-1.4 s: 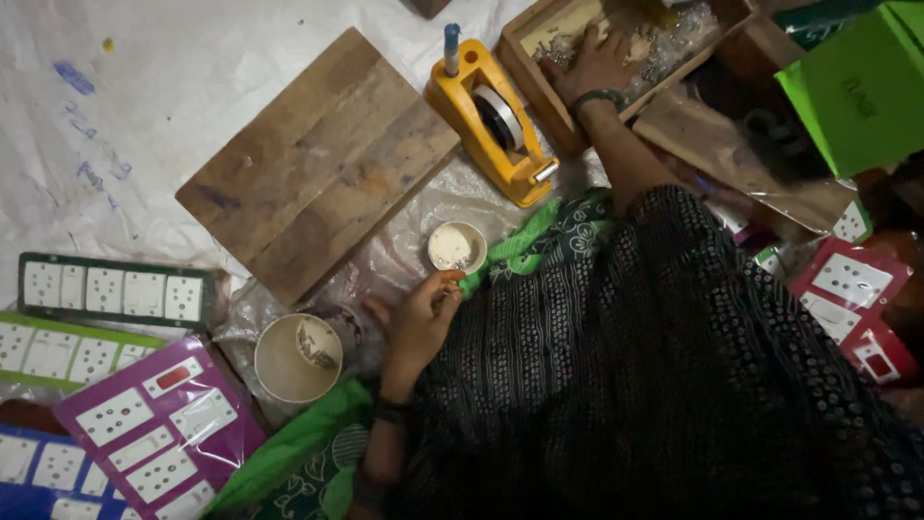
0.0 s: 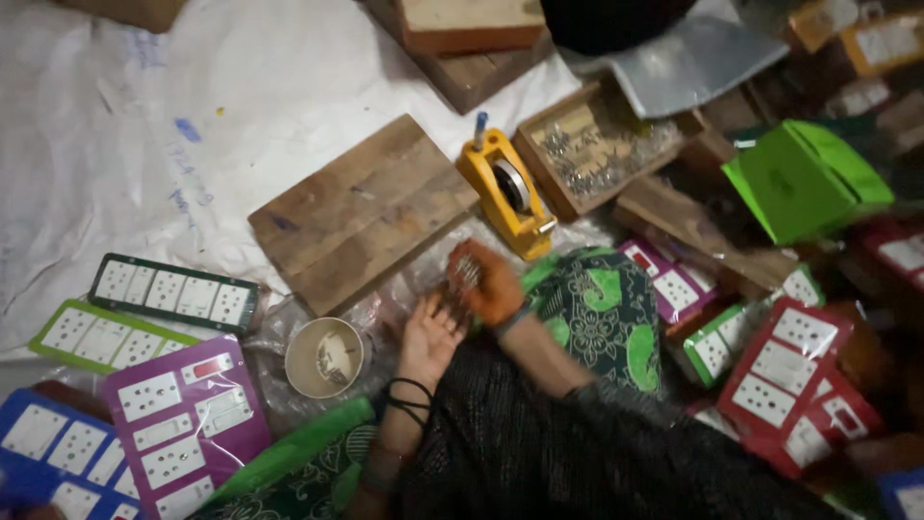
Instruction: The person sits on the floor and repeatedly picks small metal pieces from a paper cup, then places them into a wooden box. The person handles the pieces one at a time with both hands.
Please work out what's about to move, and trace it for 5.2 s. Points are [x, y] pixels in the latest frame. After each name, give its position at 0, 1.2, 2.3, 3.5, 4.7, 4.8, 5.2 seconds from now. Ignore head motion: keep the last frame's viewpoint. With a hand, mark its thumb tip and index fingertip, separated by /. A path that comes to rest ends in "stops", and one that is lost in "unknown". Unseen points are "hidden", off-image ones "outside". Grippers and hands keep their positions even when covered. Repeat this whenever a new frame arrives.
handful of small metal screws: [465, 273] [460, 288] [460, 282] [449, 284] [449, 305] [449, 302] [447, 280]
left hand: [424, 299]/[443, 288] [452, 265]/[462, 266] [461, 264]/[465, 273] [463, 272]/[466, 283] [436, 272]/[453, 283] [437, 269]/[453, 281] [462, 271]/[465, 268]
right hand: [464, 264]/[462, 258] [468, 247]/[458, 247] [470, 265]/[462, 257] [474, 279]/[467, 271] [446, 286]/[445, 279] [450, 281]/[449, 278] [461, 263]/[464, 265]

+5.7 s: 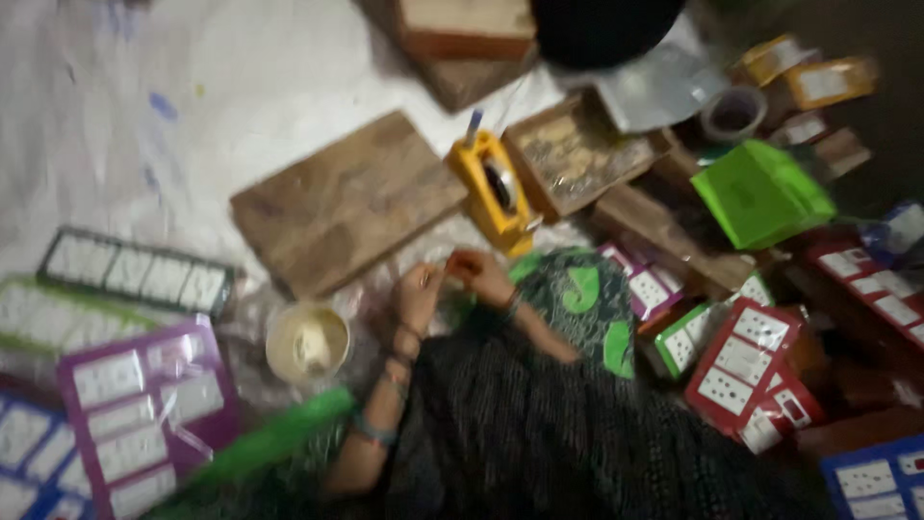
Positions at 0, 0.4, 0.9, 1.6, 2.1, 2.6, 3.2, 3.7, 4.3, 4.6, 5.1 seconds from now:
handful of small metal screws: [429, 277] [439, 278] [437, 273] [438, 270] [438, 269] [450, 283] [450, 283] [437, 276] stops
left hand: [444, 268]/[440, 272] [456, 262]/[453, 268] [454, 259]/[451, 264] [453, 256]/[449, 261] [443, 248]/[456, 252] [441, 250]/[459, 256] [449, 259]/[460, 268] [451, 262]/[457, 268] [449, 262]/[454, 270] stops
right hand: [441, 264]/[441, 263] [461, 274]/[452, 263] [468, 263]/[457, 256] [461, 259]/[455, 254] [468, 249]/[463, 247] [446, 276]/[449, 272] [451, 259]/[450, 261] [451, 263]/[447, 265] stops

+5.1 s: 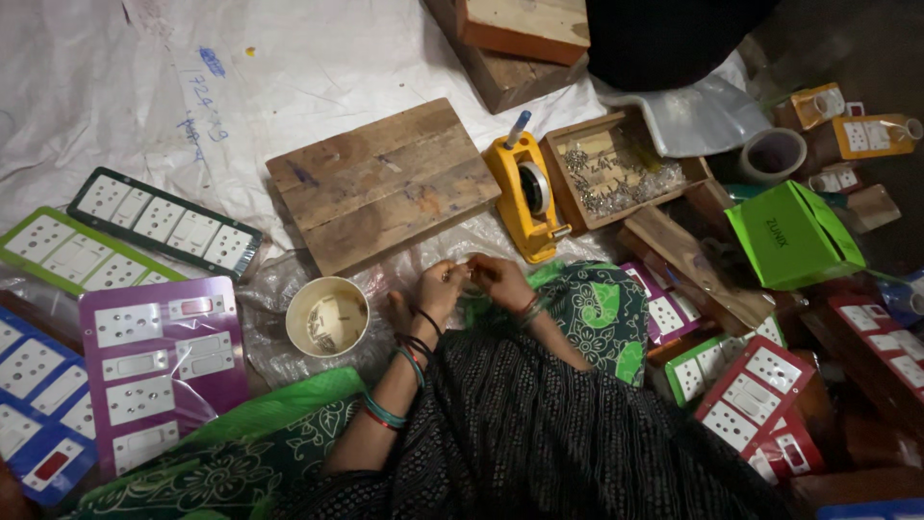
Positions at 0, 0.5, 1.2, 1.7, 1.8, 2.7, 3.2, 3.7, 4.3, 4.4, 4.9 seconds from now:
handful of small metal screws: [446, 274] [449, 271] [459, 285] [463, 280] [463, 281] [451, 270] [467, 263] [458, 267] stops

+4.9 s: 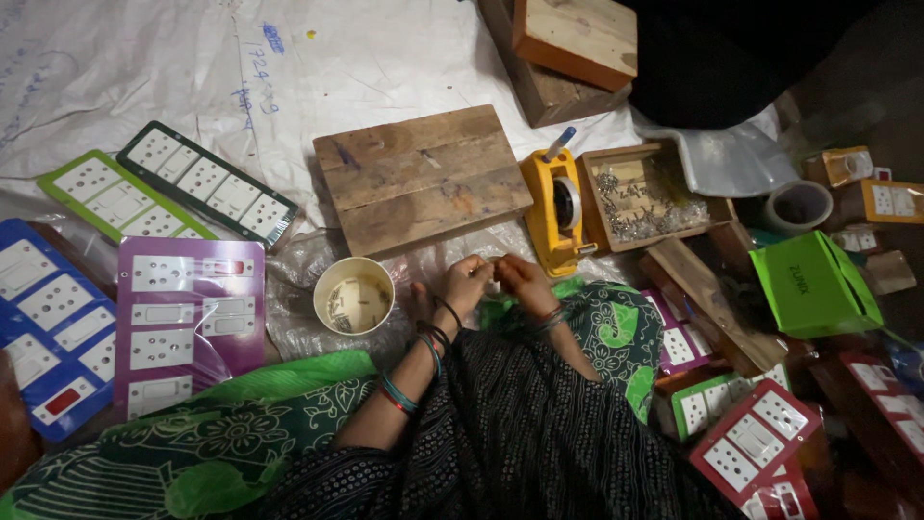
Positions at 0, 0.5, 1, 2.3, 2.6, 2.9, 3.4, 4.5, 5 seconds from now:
right hand: [495, 264]/[490, 269] [498, 268]/[493, 268] [503, 269]/[497, 264] [513, 278]/[505, 266] [512, 271]/[509, 262] [502, 272]/[502, 273] [483, 284]/[481, 272] [496, 273]/[495, 272] [504, 282]/[502, 273]

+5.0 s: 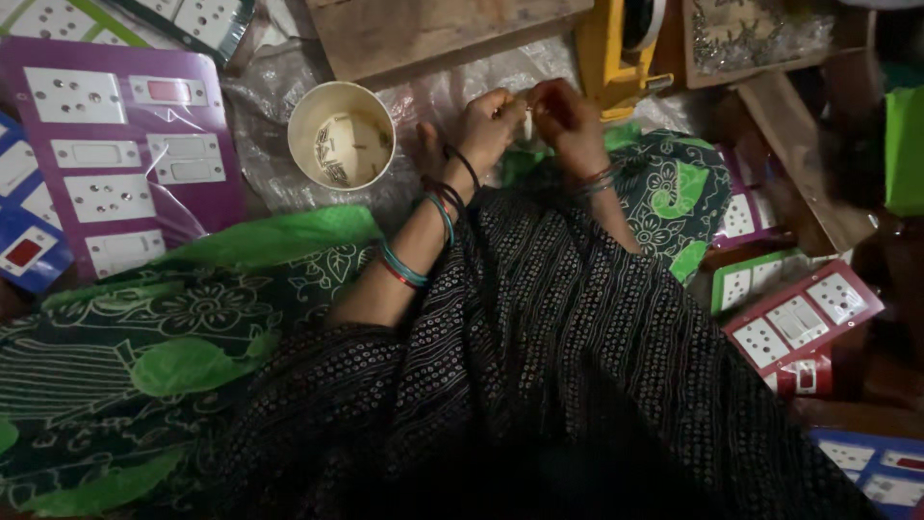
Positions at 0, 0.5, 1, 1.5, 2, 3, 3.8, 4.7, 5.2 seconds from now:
left hand: [524, 104]/[524, 115] [526, 103]/[524, 112] [525, 101]/[524, 110] [519, 101]/[514, 111] [514, 100]/[511, 109] [519, 97]/[516, 109] [512, 84]/[528, 104] [520, 86]/[527, 102] [528, 97]/[529, 104]
right hand: [535, 119]/[534, 106] [537, 118]/[531, 104] [541, 120]/[536, 103] [530, 113]/[525, 101] [522, 104]/[518, 92] [541, 103]/[537, 93] [562, 92]/[561, 84] [532, 91]/[531, 92] [539, 91]/[536, 85]

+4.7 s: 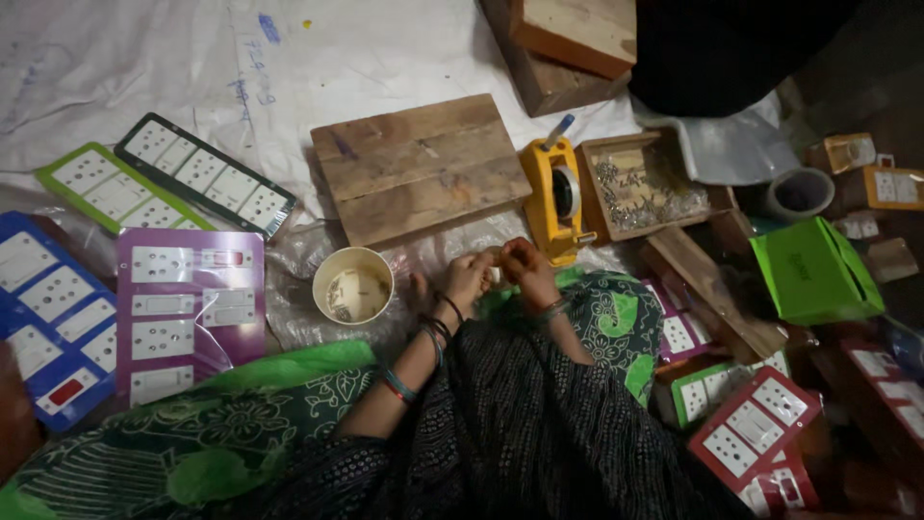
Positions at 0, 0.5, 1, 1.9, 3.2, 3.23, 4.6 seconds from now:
right hand: [500, 252]/[500, 253] [506, 252]/[503, 248] [501, 253]/[498, 255] [495, 263]/[490, 266] [498, 273]/[494, 261] [495, 276]/[490, 263] [509, 279]/[501, 265]

